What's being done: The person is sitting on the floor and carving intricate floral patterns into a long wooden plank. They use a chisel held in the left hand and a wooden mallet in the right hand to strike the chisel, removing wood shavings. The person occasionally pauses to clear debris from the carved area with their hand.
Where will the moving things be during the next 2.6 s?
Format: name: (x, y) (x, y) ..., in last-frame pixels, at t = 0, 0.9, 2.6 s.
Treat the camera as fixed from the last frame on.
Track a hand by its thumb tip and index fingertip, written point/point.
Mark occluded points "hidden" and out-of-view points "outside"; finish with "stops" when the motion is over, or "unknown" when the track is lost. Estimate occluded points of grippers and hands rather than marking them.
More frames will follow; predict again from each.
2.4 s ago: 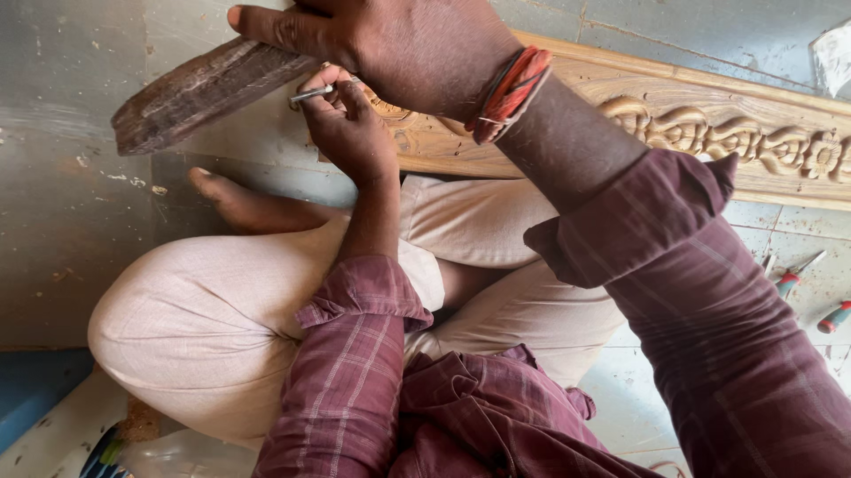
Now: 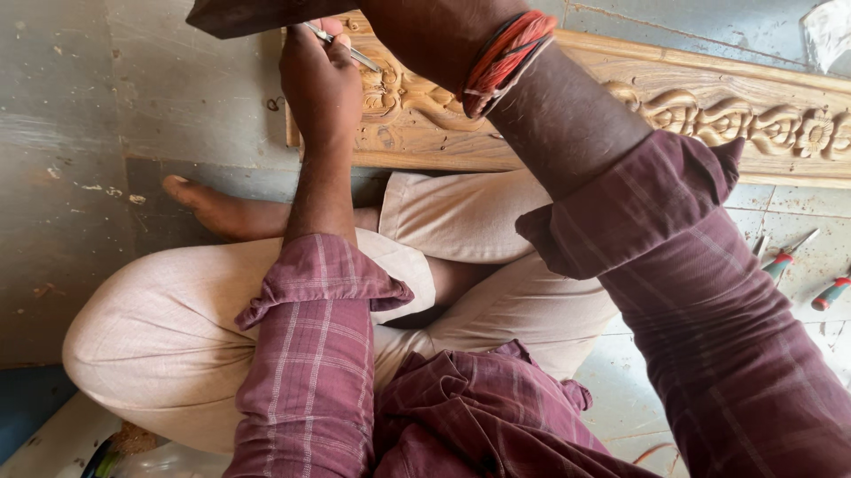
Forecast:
thin steel carving chisel: (343, 46) (333, 33) (317, 69)
left hand: (334, 33)/(324, 25) (343, 33)/(334, 15) (310, 54)/(296, 41)

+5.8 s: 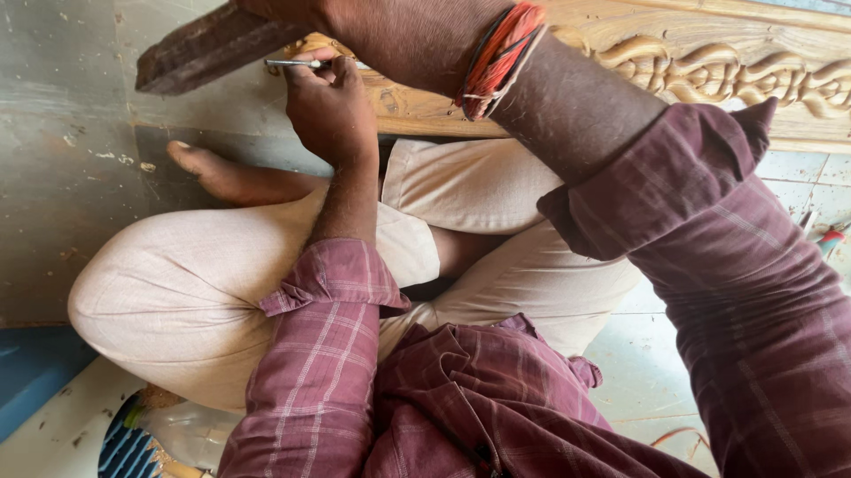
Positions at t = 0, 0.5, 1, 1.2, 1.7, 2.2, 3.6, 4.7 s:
dark wooden mallet bar: hidden (265, 73) (560, 54) (582, 21) (556, 2) outside outside outside
thin steel carving chisel: (312, 64) (313, 88) (280, 36) (275, 60) (305, 73) (447, 63) (434, 100) (434, 100)
flat steel chisel with tape wrap: hidden hidden (690, 226) (690, 226) (690, 226) (690, 226) outside outside
left hand: (342, 60)/(326, 62) (344, 75)/(332, 81) (288, 35)/(269, 24) (286, 45)/(266, 42) (341, 76)/(325, 63) (449, 92)/(445, 75) outside outside

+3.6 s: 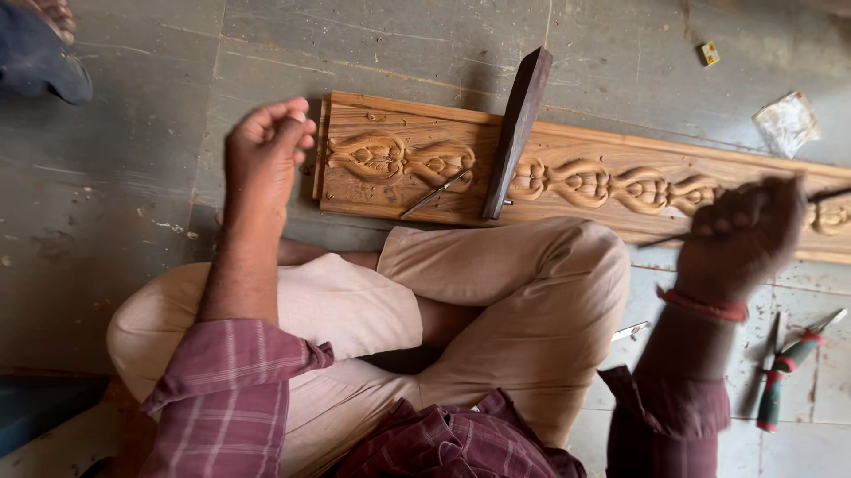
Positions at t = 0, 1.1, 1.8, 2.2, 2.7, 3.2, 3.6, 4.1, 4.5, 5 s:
flat steel chisel with tape wrap: (745, 218) (426, 103) (423, 127) (409, 144) (414, 164) (410, 161) (414, 149) (414, 151) (412, 129) (483, 83)
left hand: (303, 114)/(305, 103) (317, 70)/(323, 55) (316, 72)/(322, 62) (309, 70)/(316, 65) (312, 73)/(318, 65) (304, 77)/(311, 66) (306, 76)/(313, 66) (307, 74)/(313, 63) (302, 68)/(308, 55) (307, 74)/(313, 60)
right hand: (782, 187)/(750, 202) (411, 95)/(411, 94) (404, 122)/(408, 118) (390, 140)/(395, 131) (400, 161)/(400, 155) (397, 158)/(396, 153) (398, 149)/(400, 144) (402, 150)/(406, 144) (407, 134)/(409, 130) (467, 81)/(470, 77)

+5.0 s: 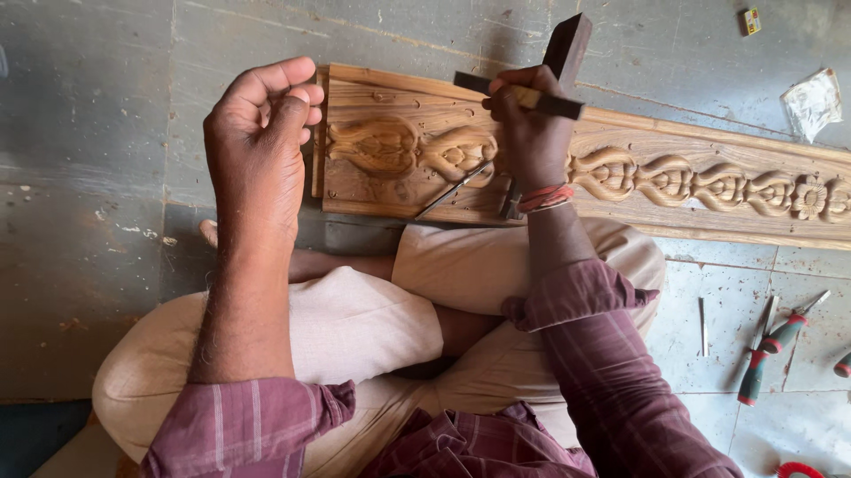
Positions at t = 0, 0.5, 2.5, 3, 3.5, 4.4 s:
flat steel chisel with tape wrap: (519, 96) (702, 143) (620, 179) stops
wide chisel with green-red handle: (759, 352) (759, 352) (759, 352) (737, 311) (715, 320) (728, 310)
left hand: (302, 88)/(309, 66) (341, 168)/(333, 150) unknown
right hand: (493, 86)/(497, 81) (688, 142)/(705, 144) (683, 327)/(715, 330) (705, 309)/(711, 303) (715, 321)/(705, 321) (702, 282)/(708, 279)

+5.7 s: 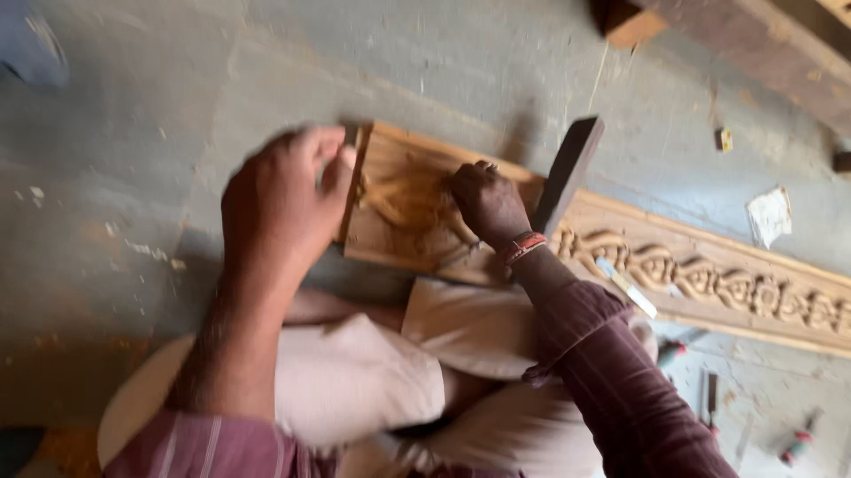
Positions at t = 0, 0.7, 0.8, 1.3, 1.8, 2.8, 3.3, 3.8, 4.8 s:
dark wooden mallet bar: (561, 186) (561, 186) (561, 186) (561, 186) (561, 186) (561, 186) (558, 181) (591, 195) (528, 232)
thin steel carving chisel: (459, 254) (459, 254) (459, 254) (459, 254) (459, 254) (473, 230) (475, 219) (468, 205) (456, 207)
small folded piece of sandpaper: (484, 167) (480, 161) (479, 160) (422, 226) (483, 213) (583, 192) hidden hidden (589, 197)
left hand: (346, 154)/(334, 144) (357, 150)/(348, 140) (363, 144)/(353, 138) (357, 156)/(347, 148) (361, 166)/(351, 157) (456, 249)/(460, 234) (478, 233)/(479, 225) (497, 206)/(491, 209) (488, 207)/(480, 211)
right hand: (440, 195)/(432, 180) (409, 184)/(399, 174) (430, 195)/(423, 177) (426, 222)/(423, 217) (383, 221)/(389, 210) (572, 196)/(586, 189) (550, 185)/(550, 193) (592, 223)/(580, 211) (497, 267)/(527, 233)

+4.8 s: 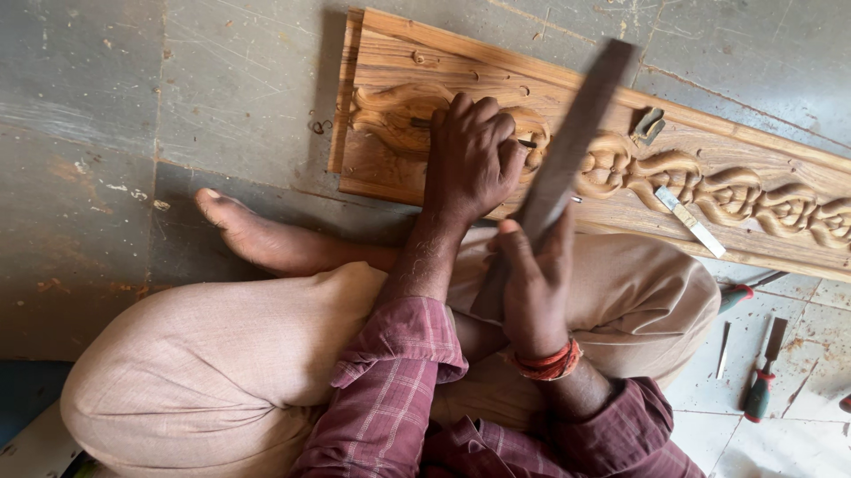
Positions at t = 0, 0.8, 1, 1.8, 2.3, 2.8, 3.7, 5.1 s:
dark wooden mallet bar: (556, 179) (546, 173) (575, 174) (577, 153) (525, 132) (552, 129) (527, 142) (584, 164)
thin steel carving chisel: (472, 133) (472, 132) (469, 129) (460, 122) (453, 123) (447, 123) (446, 121) (341, 100)
left hand: (509, 139)/(499, 145) (507, 131)/(500, 135) (505, 132)/(496, 140) (493, 116)/(484, 133) (485, 108)/(478, 130) (479, 106)/(470, 133) (470, 97)/(460, 124) (321, 73)/(312, 71)
right hand: (509, 224)/(555, 179) (496, 227)/(554, 176) (515, 224)/(574, 182) (502, 225)/(578, 178) (483, 238)/(541, 181) (490, 237)/(564, 182) (483, 238)/(550, 178) (522, 216)/(578, 159)

